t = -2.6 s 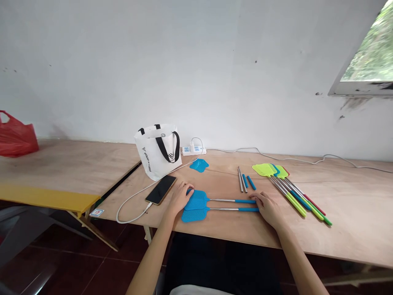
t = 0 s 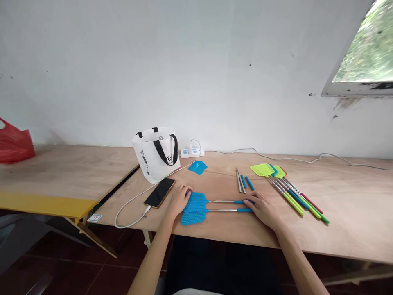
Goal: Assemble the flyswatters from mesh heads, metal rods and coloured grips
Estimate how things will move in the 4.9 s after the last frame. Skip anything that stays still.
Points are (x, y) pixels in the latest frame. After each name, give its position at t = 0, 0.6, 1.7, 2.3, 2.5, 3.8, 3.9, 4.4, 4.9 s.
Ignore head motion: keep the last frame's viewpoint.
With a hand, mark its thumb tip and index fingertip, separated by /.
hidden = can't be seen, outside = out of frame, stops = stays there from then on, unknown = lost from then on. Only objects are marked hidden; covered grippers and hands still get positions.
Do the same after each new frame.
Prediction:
blue flyswatter: (217, 202) (220, 194) (209, 191) (214, 196) (214, 199) (216, 195) (213, 196) (198, 193) (199, 194)
left hand: (189, 192)/(193, 192) (188, 182)/(186, 179) (208, 185)/(212, 185) (214, 186)/(222, 197) (210, 185)/(214, 198) (216, 189)/(225, 200) (213, 187)/(220, 198) (149, 170)/(155, 181) (147, 175)/(157, 181)
right hand: (246, 200)/(243, 201) (252, 193)/(251, 198) (227, 208)/(222, 206) (218, 208)/(216, 215) (220, 211)/(224, 222) (221, 205)/(216, 209) (220, 207)/(218, 216) (257, 211)/(265, 222) (263, 209)/(265, 220)

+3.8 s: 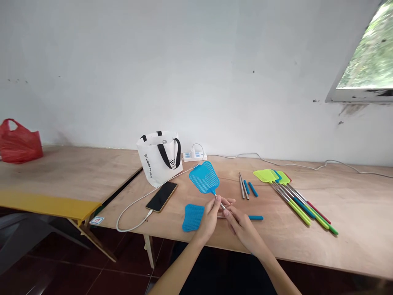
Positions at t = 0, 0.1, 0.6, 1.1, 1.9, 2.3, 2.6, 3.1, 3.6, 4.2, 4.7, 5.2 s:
blue flyswatter: (219, 201) (216, 201) (201, 198) (202, 199) (216, 203) (205, 194) (204, 190) (218, 204) (216, 199) (218, 203) stops
blue flyswatter: (221, 216) (221, 216) (221, 216) (221, 216) (221, 216) (221, 216) (221, 216) (221, 216) (221, 216) (221, 216) (220, 218) (221, 202)
left hand: (219, 195)/(228, 206) (216, 192)/(223, 203) (152, 174)/(158, 184) (151, 178)/(160, 184) (218, 197)/(227, 206) (178, 180)/(184, 190) (168, 177)/(175, 186) (219, 197)/(230, 202) (216, 192)/(225, 199) (241, 217)/(245, 221) (252, 233)/(251, 253) (224, 198)/(229, 203)
right hand: (224, 211)/(219, 215) (223, 213)/(221, 222) (261, 218)/(269, 231) (268, 216)/(269, 228) (225, 213)/(220, 215) (243, 208)/(246, 212) (255, 204)/(258, 210) (231, 211)/(230, 212) (236, 209)/(236, 209) (240, 209)/(235, 208) (232, 216)/(228, 220) (234, 209)/(230, 211)

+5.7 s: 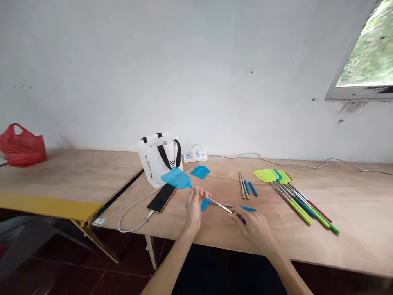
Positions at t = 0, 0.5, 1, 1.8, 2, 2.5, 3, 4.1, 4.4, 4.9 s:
blue flyswatter: (210, 199) (197, 193) (221, 206) (197, 198) (193, 196) (216, 206) (217, 204) (202, 197) (208, 199) (216, 208)
left hand: (197, 185)/(201, 197) (153, 176)/(161, 187) (223, 199)/(234, 204) (150, 176)/(156, 187) (140, 177)/(149, 186) (215, 197)/(226, 205) (218, 196)/(227, 206) (144, 178)/(154, 188) (180, 184)/(188, 190) (214, 196)/(225, 203)
right hand: (232, 212)/(231, 216) (256, 207)/(258, 214) (232, 211)/(226, 211) (248, 211)/(248, 220) (254, 210)/(259, 220) (234, 213)/(229, 215) (226, 214)/(223, 212) (273, 209)/(273, 215) (250, 210)/(252, 218) (223, 215)/(221, 215)

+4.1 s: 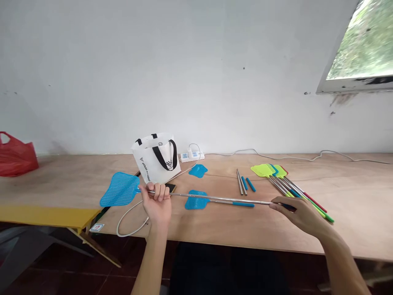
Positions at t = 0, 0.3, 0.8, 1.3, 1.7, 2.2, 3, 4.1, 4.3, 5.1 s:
blue flyswatter: (200, 197) (205, 198) (214, 206) (217, 209) (217, 208) (218, 203) stops
left hand: (140, 181)/(151, 190) (177, 184)/(186, 190) (212, 195)/(223, 201) (238, 216)/(235, 231) (232, 214)/(230, 225) (233, 216)/(230, 225) (224, 209)/(224, 217) stops
right hand: (270, 204)/(271, 209) (248, 206)/(251, 214) (222, 213)/(220, 213) (234, 211)/(230, 213) (236, 211)/(229, 208) (238, 209)/(228, 202) (231, 209)/(227, 210) (234, 210)/(226, 209) (235, 211)/(226, 209) (237, 208)/(227, 205)

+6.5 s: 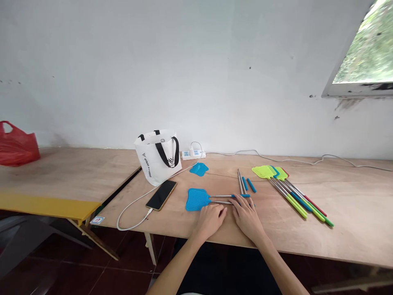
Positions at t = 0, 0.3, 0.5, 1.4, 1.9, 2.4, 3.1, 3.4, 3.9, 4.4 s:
blue flyswatter: (218, 196) (218, 199) (217, 200) (274, 187) stops
blue flyswatter: (219, 202) (217, 203) (216, 204) (271, 189) stops
left hand: (225, 208)/(223, 216) (225, 208)/(224, 216) (226, 209)/(225, 216) (228, 211)/(225, 221) (228, 211)/(225, 221) (228, 211)/(225, 221) (225, 211)/(224, 202) (222, 215)/(222, 203) (209, 176)/(207, 168) (210, 176)/(208, 172)
right hand: (236, 206)/(229, 200) (234, 205)/(227, 202) (234, 205)/(226, 205) (284, 203)/(280, 200) (288, 208)/(280, 198) (271, 201)/(267, 193) (233, 208)/(227, 200) stops

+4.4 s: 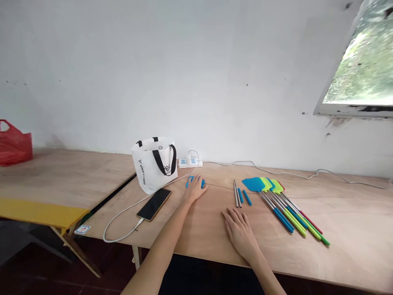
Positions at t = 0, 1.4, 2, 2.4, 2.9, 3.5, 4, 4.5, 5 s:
stack of blue mesh heads: (195, 182) (197, 192) (199, 203) (191, 213) (191, 213) (189, 209) (180, 208) stops
pair of metal rods: (237, 194) (221, 199) (224, 210) (223, 210) (220, 211) (221, 210) (219, 213) (219, 220) (218, 220)
pair of blue grips: (244, 197) (228, 203) (233, 209) (232, 208) (232, 209) (227, 208) (225, 211) (230, 215) (230, 215)
left hand: (207, 185)/(204, 181) (207, 194)/(207, 192) (209, 207)/(210, 206) (204, 215)/(206, 214) (205, 215)/(207, 215) (203, 212)/(208, 213) (193, 210)/(203, 205) (209, 219)/(213, 219) (213, 219)/(211, 221)
right hand: (228, 222)/(222, 213) (224, 217)/(217, 206) (229, 221)/(223, 209) (227, 221)/(221, 210) (225, 221)/(219, 211) (227, 220)/(222, 208) (228, 219)/(222, 210) (231, 222)/(228, 217) (235, 218)/(232, 215)

